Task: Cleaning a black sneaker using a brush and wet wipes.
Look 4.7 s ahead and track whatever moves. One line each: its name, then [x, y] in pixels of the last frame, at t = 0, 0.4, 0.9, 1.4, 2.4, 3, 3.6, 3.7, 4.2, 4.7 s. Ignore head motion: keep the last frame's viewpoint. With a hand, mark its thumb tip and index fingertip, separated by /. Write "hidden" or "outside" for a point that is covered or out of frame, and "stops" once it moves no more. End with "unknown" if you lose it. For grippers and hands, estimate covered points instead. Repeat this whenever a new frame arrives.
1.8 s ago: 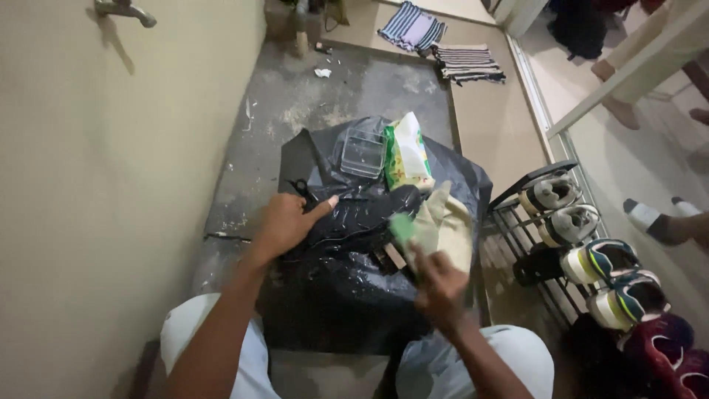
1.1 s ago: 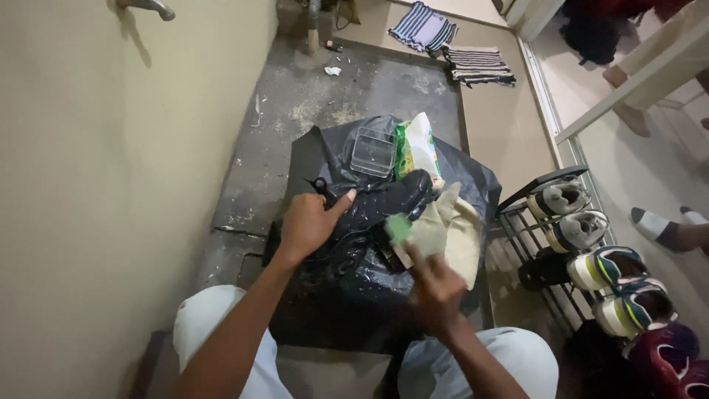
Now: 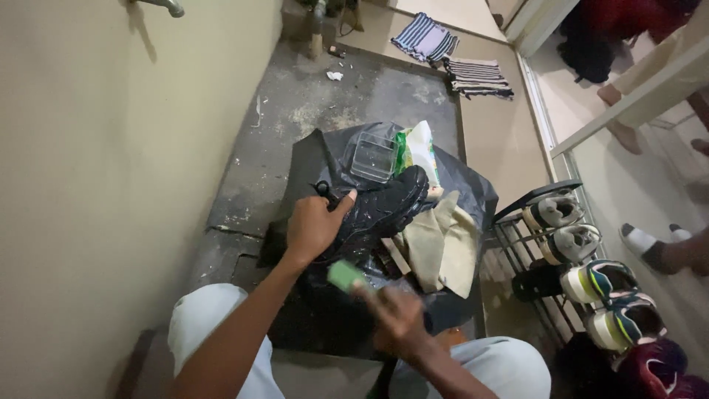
black sneaker: [368, 216] [367, 215] [366, 213] [369, 213] [358, 233] [349, 246] [345, 244] [344, 243] [356, 231] [358, 222]
green scrub brush: [352, 280] [357, 275] [348, 287] [419, 234] [447, 237] [453, 243] [446, 245] [441, 251] [402, 261] [419, 242]
left hand: [354, 197]/[321, 222] [353, 196]/[325, 222] [350, 194]/[317, 221] [351, 195]/[311, 216] [337, 208]/[303, 224] [326, 217]/[284, 224] [323, 217]/[285, 224] [323, 219]/[282, 225] [339, 210]/[305, 228] [341, 206]/[307, 228]
right hand: [375, 305]/[361, 288] [376, 295]/[366, 283] [371, 306]/[358, 291] [440, 261]/[425, 244] [454, 267]/[450, 246] [463, 275]/[464, 256] [454, 278]/[454, 258] [452, 283]/[452, 261] [423, 286]/[414, 270] [435, 269]/[430, 250]

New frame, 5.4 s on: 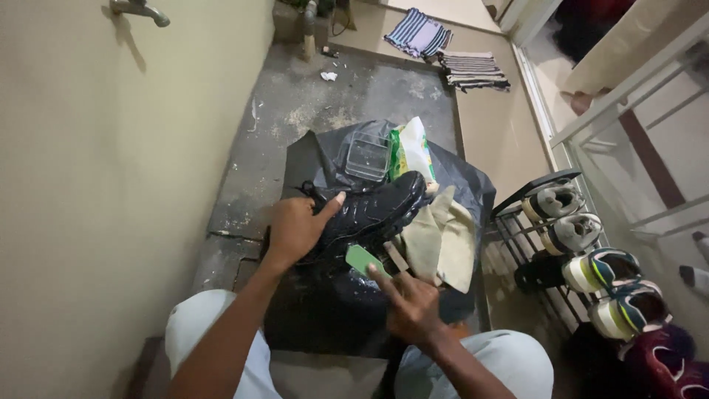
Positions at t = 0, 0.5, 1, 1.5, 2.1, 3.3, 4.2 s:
black sneaker: [361, 217] [352, 207] [361, 207] [366, 216] [380, 230] [415, 237] [378, 233]
green scrub brush: [367, 264] [416, 233] [431, 227] [450, 228] [431, 235] [448, 229] [415, 244]
left hand: [342, 200]/[305, 227] [339, 208]/[319, 237] [365, 270]/[336, 200] [351, 204]/[340, 168] [379, 219]/[367, 203] [409, 253]/[416, 202] [379, 210]/[385, 200]
right hand: [393, 284]/[373, 269] [421, 256]/[428, 228] [437, 246]/[439, 219] [455, 260]/[462, 229] [438, 267]/[441, 236] [447, 263]/[454, 234] [434, 270]/[428, 248]

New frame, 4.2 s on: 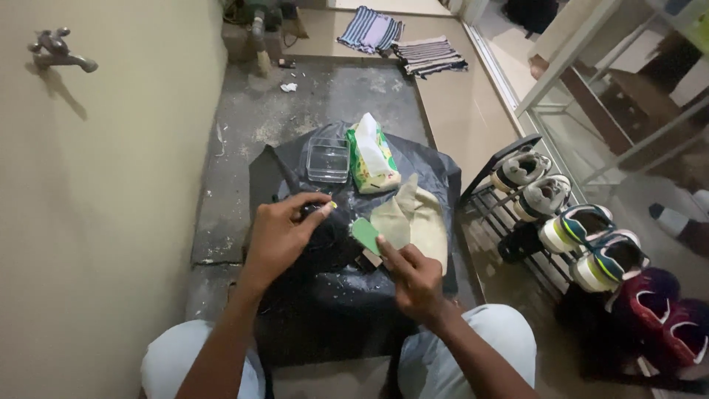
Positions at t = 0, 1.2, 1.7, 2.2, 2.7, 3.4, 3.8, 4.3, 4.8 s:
black sneaker: [327, 235] [310, 249] [274, 235] [256, 228] [252, 229] [298, 256] [307, 257] [304, 252] [307, 259]
green scrub brush: [369, 238] [366, 235] [351, 166] [337, 158] [341, 146] [346, 228] [355, 221] [331, 252] [339, 233]
left hand: [324, 212]/[328, 201] [322, 215]/[323, 205] [264, 193]/[265, 185] [249, 196]/[250, 187] [247, 187]/[248, 185] [317, 198]/[312, 190] [325, 194]/[324, 194] [320, 200]/[319, 197] [322, 202]/[321, 199]
right hand: [392, 260]/[381, 239] [384, 257]/[374, 238] [367, 186]/[356, 167] [344, 171]/[337, 162] [349, 162]/[343, 148] [366, 245]/[350, 232] [377, 239]/[357, 224] [356, 262]/[329, 253] [362, 250]/[342, 238]

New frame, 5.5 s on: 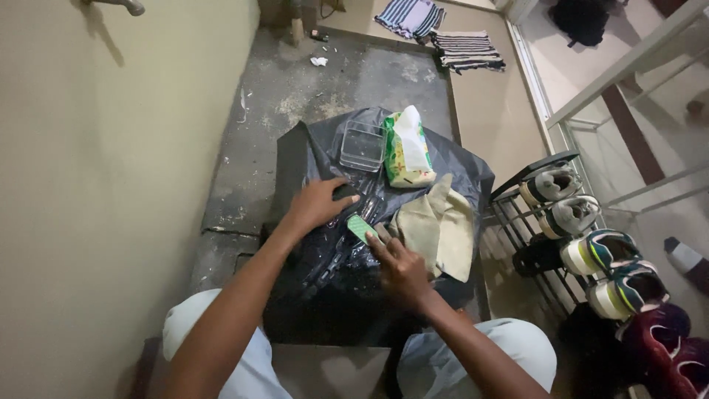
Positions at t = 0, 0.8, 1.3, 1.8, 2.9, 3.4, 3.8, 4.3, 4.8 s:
black sneaker: [327, 244] [319, 254] [320, 254] [318, 254] [322, 252] [317, 246] [306, 232] [294, 222] [307, 229]
green scrub brush: [364, 233] [341, 277] [347, 261] [325, 298] [322, 300] [381, 225] [396, 197] [394, 217] [394, 217]
white wet wipe: [412, 134] [412, 134] [412, 134] [412, 134] [412, 134] [412, 134] [412, 134] [417, 123] [459, 129]
left hand: [354, 197]/[344, 182] [359, 200]/[347, 184] [359, 199]/[345, 182] [358, 200]/[346, 184] [358, 199]/[346, 182] [352, 198]/[344, 184] [328, 176]/[319, 158] [315, 170]/[305, 147] [329, 179]/[318, 156]
right hand: [380, 258]/[366, 238] [370, 295]/[354, 278] [374, 284]/[362, 265] [360, 319]/[336, 300] [354, 324]/[339, 306] [402, 250]/[391, 228] [402, 207]/[400, 196] [427, 142]/[423, 124] [499, 149]/[502, 122]

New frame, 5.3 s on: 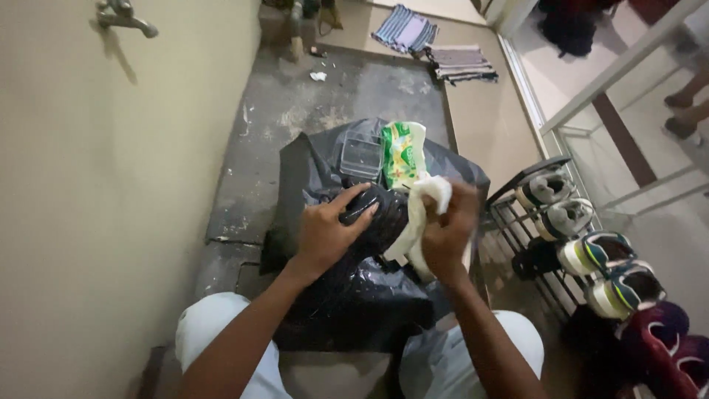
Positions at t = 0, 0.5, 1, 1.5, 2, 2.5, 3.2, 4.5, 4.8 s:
black sneaker: [343, 246] [348, 246] [354, 252] [365, 249] [358, 250] [355, 249] [344, 239] [346, 231] [342, 230]
white wet wipe: [427, 203] [370, 227] [390, 219] [409, 208] [396, 211] [379, 226] [391, 243] [377, 235] [360, 242]
left hand: [374, 210]/[369, 185] [358, 188]/[355, 172] [369, 200]/[369, 184] [380, 208]/[380, 190] [372, 204]/[372, 186] [368, 193]/[367, 184] [337, 180]/[333, 177] [342, 177]/[341, 176] [333, 173]/[327, 168]
right hand: [429, 193]/[441, 180] [376, 243]/[363, 229] [396, 229]/[389, 218] [408, 219]/[404, 206] [402, 219]/[396, 206] [377, 240]/[370, 228] [393, 243]/[381, 233] [381, 246]/[373, 235] [364, 257]/[354, 248]

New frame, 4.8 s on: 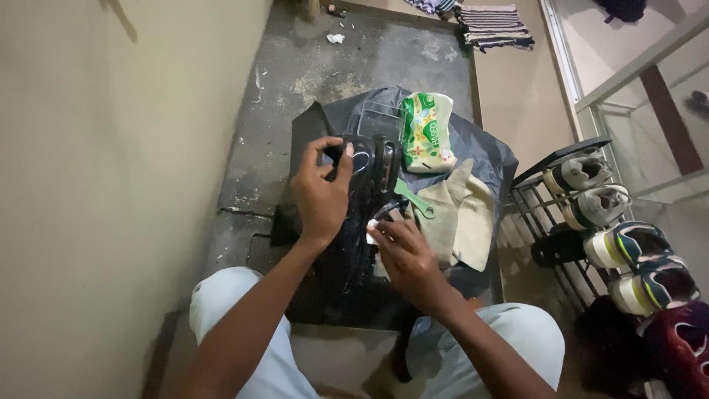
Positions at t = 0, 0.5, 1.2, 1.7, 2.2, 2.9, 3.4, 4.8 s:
black sneaker: [354, 213] [350, 203] [333, 195] [320, 190] [332, 194] [340, 197] [337, 199] [347, 198]
white wet wipe: [374, 232] [367, 240] [352, 253] [349, 263] [357, 243] [361, 253] [378, 282] [405, 304]
left hand: [347, 150]/[340, 144] [336, 146]/[331, 141] [320, 135]/[313, 132] [288, 119]/[286, 124] [312, 124]/[309, 127] [323, 126]/[319, 130] [312, 129]/[310, 132] [351, 139]/[322, 138]
right hand: [377, 242]/[366, 232] [369, 257]/[362, 249] [358, 278]/[355, 267] [354, 281]/[348, 274] [361, 267]/[347, 252] [370, 259]/[357, 262] [374, 259]/[372, 241] [404, 257]/[386, 252]

